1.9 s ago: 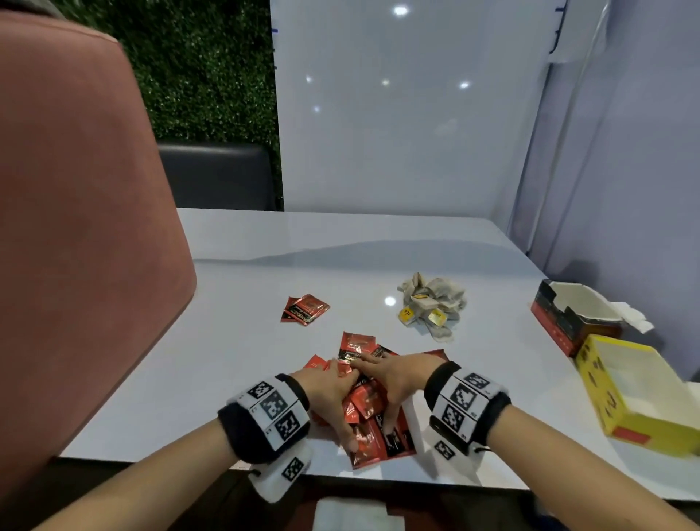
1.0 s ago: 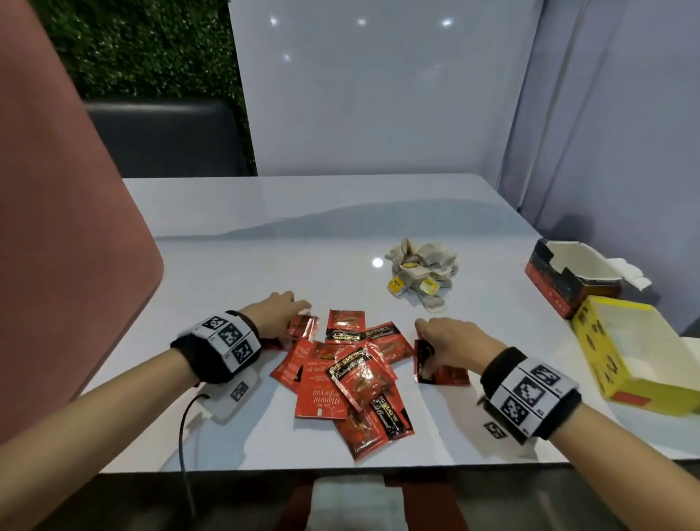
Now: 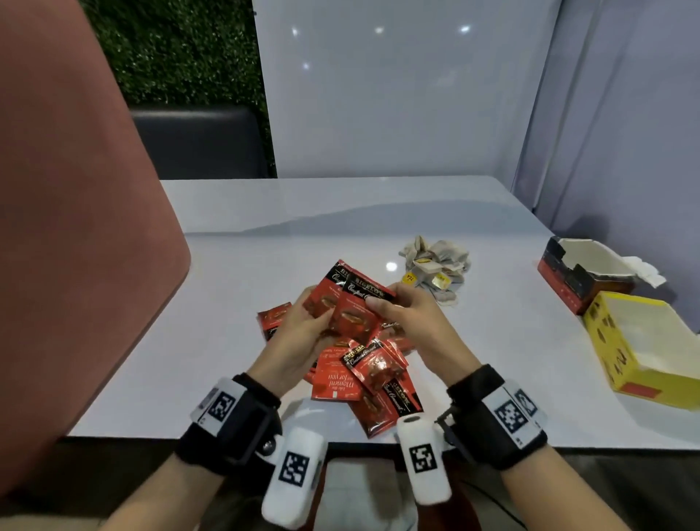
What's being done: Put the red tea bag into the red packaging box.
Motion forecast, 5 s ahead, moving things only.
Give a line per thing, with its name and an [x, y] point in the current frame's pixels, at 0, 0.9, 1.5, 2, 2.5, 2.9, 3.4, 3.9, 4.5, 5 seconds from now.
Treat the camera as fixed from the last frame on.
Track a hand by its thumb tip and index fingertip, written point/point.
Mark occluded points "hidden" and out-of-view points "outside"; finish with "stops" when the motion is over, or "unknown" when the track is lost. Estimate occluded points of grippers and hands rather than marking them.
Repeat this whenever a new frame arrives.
red and black packaging box: [586, 274] [586, 274] [586, 274] [586, 274] [586, 274] [586, 274] [586, 274] [586, 274] [559, 270] [477, 196]
red tea bag stack: [334, 290] [209, 355] [252, 349] [300, 327] [324, 339] [340, 338] [353, 348] [350, 353] [292, 332] [178, 313]
red tea bag: [275, 321] [275, 324] [296, 273] hidden hidden hidden hidden hidden hidden hidden
red tea bag: [374, 363] [374, 363] [374, 363] [374, 363] [379, 342] [394, 313] hidden hidden hidden hidden
left hand: [341, 304]/[341, 291] [214, 327]/[253, 328] [246, 318]/[274, 316] [311, 307]/[318, 296] [315, 297]/[338, 294] [326, 300]/[358, 298] [371, 336]/[383, 334] [375, 363]/[380, 346] [322, 340]/[327, 329] [196, 317]/[207, 307]
right hand: [369, 298]/[376, 302] [287, 323]/[265, 297] [301, 254]/[307, 244] [373, 318]/[383, 309] [389, 350]/[393, 322] [397, 310]/[414, 289] [352, 392]/[333, 296] [348, 393]/[327, 331] [561, 259]/[566, 251] [494, 213]/[488, 205]

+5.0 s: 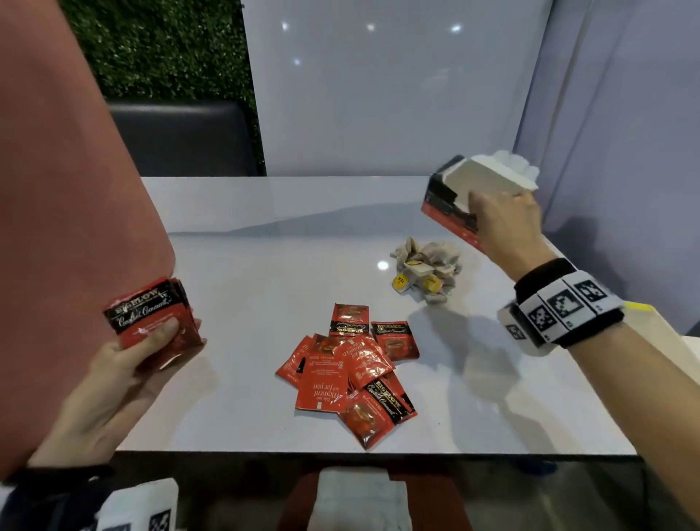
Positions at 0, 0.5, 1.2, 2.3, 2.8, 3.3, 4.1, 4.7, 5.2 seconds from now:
red and black packaging box: [468, 199] [228, 319] [241, 321] [243, 330] [244, 319] [249, 323] [249, 326] stops
red tea bag stack: [155, 322] [119, 310] [225, 254] [233, 319] hidden hidden [222, 316] stops
red tea bag stack: [323, 384] [323, 384] [323, 384] [323, 384] [323, 384] [323, 384] [323, 384] [330, 369] [314, 320]
red tea bag: [364, 360] [364, 360] [364, 360] [364, 360] [364, 360] [364, 360] [364, 360] [363, 347] [398, 299]
left hand: [175, 325]/[187, 315] [150, 306]/[150, 294] [240, 271]/[216, 254] [232, 342]/[199, 279] [231, 342]/[195, 272] [236, 347]/[196, 268] [235, 347]/[215, 277] [330, 393]/[311, 341] [303, 327]/[315, 315]
right hand: [485, 216]/[480, 208] [251, 315]/[247, 311] [230, 259]/[226, 247] [227, 312]/[221, 313] [222, 309]/[220, 307] [226, 302]/[223, 284] [303, 282]/[292, 286] [357, 377]/[350, 321] [406, 300]/[402, 292]

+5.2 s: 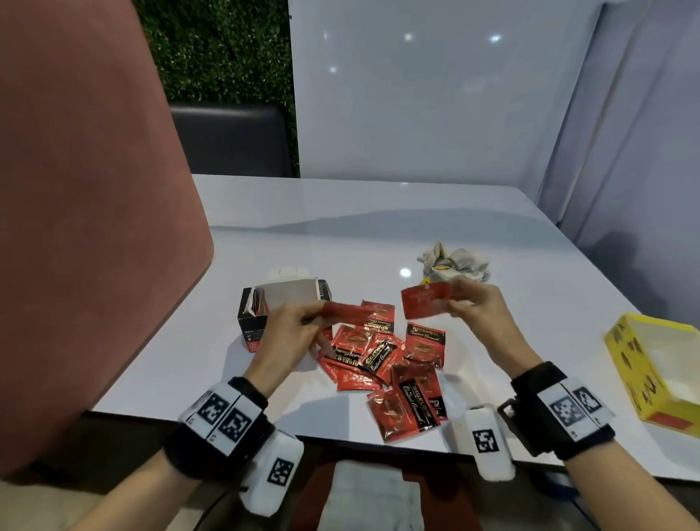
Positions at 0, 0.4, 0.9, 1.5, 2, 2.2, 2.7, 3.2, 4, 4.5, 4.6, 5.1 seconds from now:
red tea bag stack: [345, 313] [363, 333] [374, 311] [368, 331] [344, 317] [339, 327] [353, 348] [401, 386] [380, 329] [372, 308] [369, 312] [352, 335]
red tea bag: [427, 300] [422, 315] [428, 326] [432, 309] hidden hidden hidden hidden hidden hidden hidden hidden
red tea bag: [401, 411] [401, 411] [401, 411] [401, 411] [401, 411] [399, 411] [444, 372] [422, 323] hidden hidden hidden hidden
left hand: [334, 319]/[347, 308] [358, 335]/[357, 331] [359, 321]/[362, 313] [345, 316]/[361, 320] [334, 304]/[330, 289] [326, 316]/[318, 298] [341, 333]/[345, 328] [393, 367]/[386, 368] [372, 315]/[371, 303] [374, 314]/[359, 296] [377, 309]/[387, 305] [366, 326]/[378, 335]
right hand: [434, 301]/[432, 293] [429, 310]/[434, 306] [432, 323]/[434, 311] [425, 313]/[432, 314] [400, 319]/[410, 318] [397, 401]/[440, 374] [441, 374]/[448, 362] [416, 327]/[414, 295] [417, 283]/[405, 279] [383, 303]/[375, 301] [379, 300]/[370, 299] [342, 364]/[342, 263]

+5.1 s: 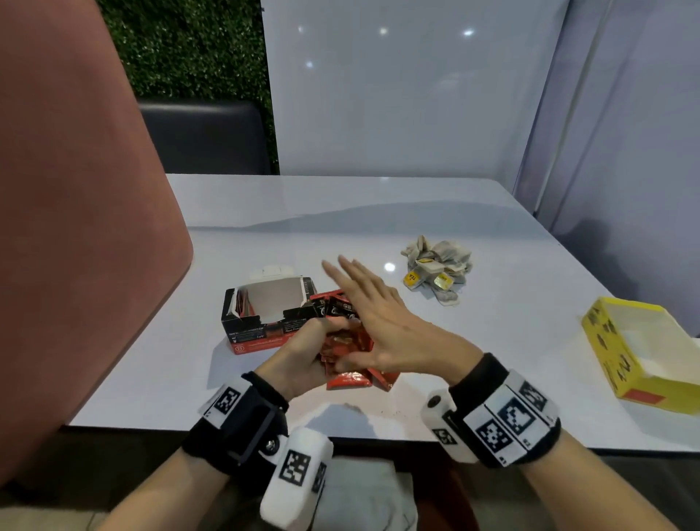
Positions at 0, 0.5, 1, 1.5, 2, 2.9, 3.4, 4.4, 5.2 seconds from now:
red tea bag stack: [339, 332] [333, 330] [310, 295] [268, 304] [257, 301] stops
red tea bag stack: hidden hidden [337, 343] [337, 343] [337, 343] [337, 343] [349, 341] [328, 319] [318, 303]
red tea bag: hidden hidden [376, 358] [376, 358] [376, 358] [376, 358] [376, 359] [416, 334] [332, 312]
left hand: [353, 322]/[365, 331] [352, 326]/[362, 319] [331, 334]/[330, 321] [261, 343]/[243, 275] [251, 338]/[225, 272] [295, 312]/[297, 293] [345, 347]/[329, 321] [313, 319]/[309, 302] [330, 287]/[340, 290]
right hand: [331, 362]/[326, 260] [335, 356]/[300, 296] [322, 287]/[304, 272] [263, 297]/[244, 283] [276, 275]/[262, 275] [359, 293]/[361, 293] [382, 374]/[382, 329] [416, 332]/[427, 319] [336, 301]/[338, 290]

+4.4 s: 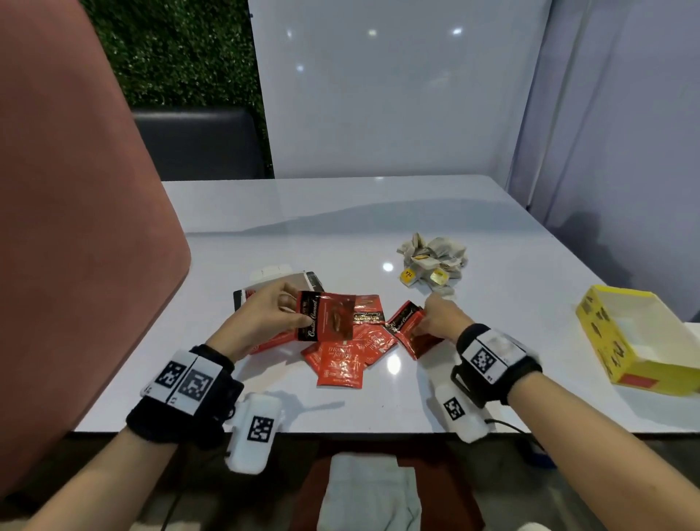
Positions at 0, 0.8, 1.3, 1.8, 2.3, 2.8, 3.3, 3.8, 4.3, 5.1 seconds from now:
red tea bag stack: [326, 316] [315, 301] [279, 332] [295, 338] [324, 323] [314, 336] [311, 324] [273, 270] [277, 306] [266, 301]
red tea bag: [413, 328] [329, 309] hidden hidden hidden hidden hidden hidden hidden hidden
red tea bag: [367, 310] [367, 310] [367, 310] [378, 286] [319, 307] hidden hidden hidden hidden hidden
left hand: [312, 317]/[307, 300] [327, 286]/[337, 288] [302, 303]/[313, 302] [282, 302]/[320, 314] [330, 293]/[349, 300] [336, 330]/[346, 317] [334, 340]/[342, 321] [286, 297]/[230, 219] [261, 340]/[224, 271] [260, 342]/[228, 279]
right hand: [413, 327]/[424, 314] [334, 299]/[335, 288] [372, 300]/[348, 282] [382, 284]/[373, 275] [323, 313]/[326, 274] [315, 366]/[278, 300] [310, 359]/[284, 302] [277, 261]/[272, 262] [274, 308]/[265, 306] [282, 298]/[284, 297]

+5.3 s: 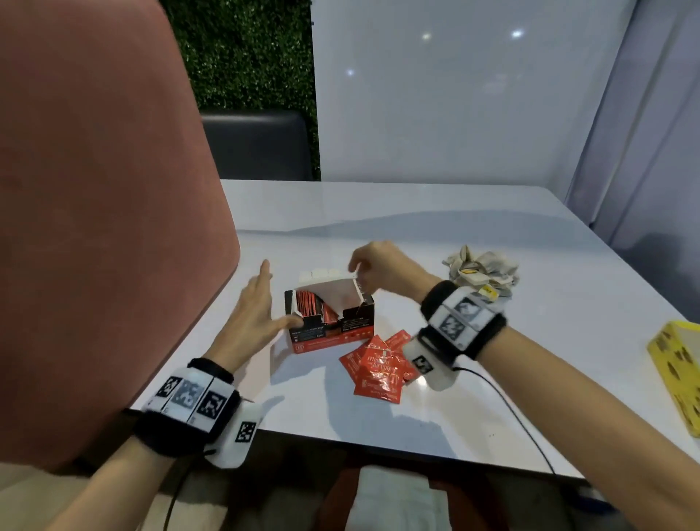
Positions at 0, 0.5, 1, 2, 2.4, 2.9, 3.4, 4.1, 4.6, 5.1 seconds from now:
red tea bag stack: [378, 374] [388, 373] [369, 324] [374, 358] [338, 303] [323, 338] [353, 372] [378, 370] [319, 275] [333, 304]
red tea bag: [354, 361] [410, 348] [425, 312] [392, 357] hidden hidden hidden hidden hidden hidden
red tea bag: [402, 353] [402, 353] [402, 353] [402, 353] [402, 358] [401, 363] [401, 332] hidden hidden hidden
left hand: [302, 322]/[269, 262] [388, 380]/[366, 337] [368, 331]/[374, 318] [391, 345]/[384, 333] [376, 313]/[362, 268] [314, 296]/[345, 304] [348, 330]/[377, 339] [407, 385]/[418, 365] [343, 298]/[296, 237] [311, 338]/[276, 266]
right hand: [367, 275]/[353, 271] [410, 372]/[419, 337] [430, 320]/[432, 312] [383, 346]/[372, 310] [346, 303]/[325, 314] [419, 371]/[402, 347] [398, 333]/[405, 307] [378, 408]/[351, 349] [348, 262]/[324, 263] [332, 296]/[303, 285]

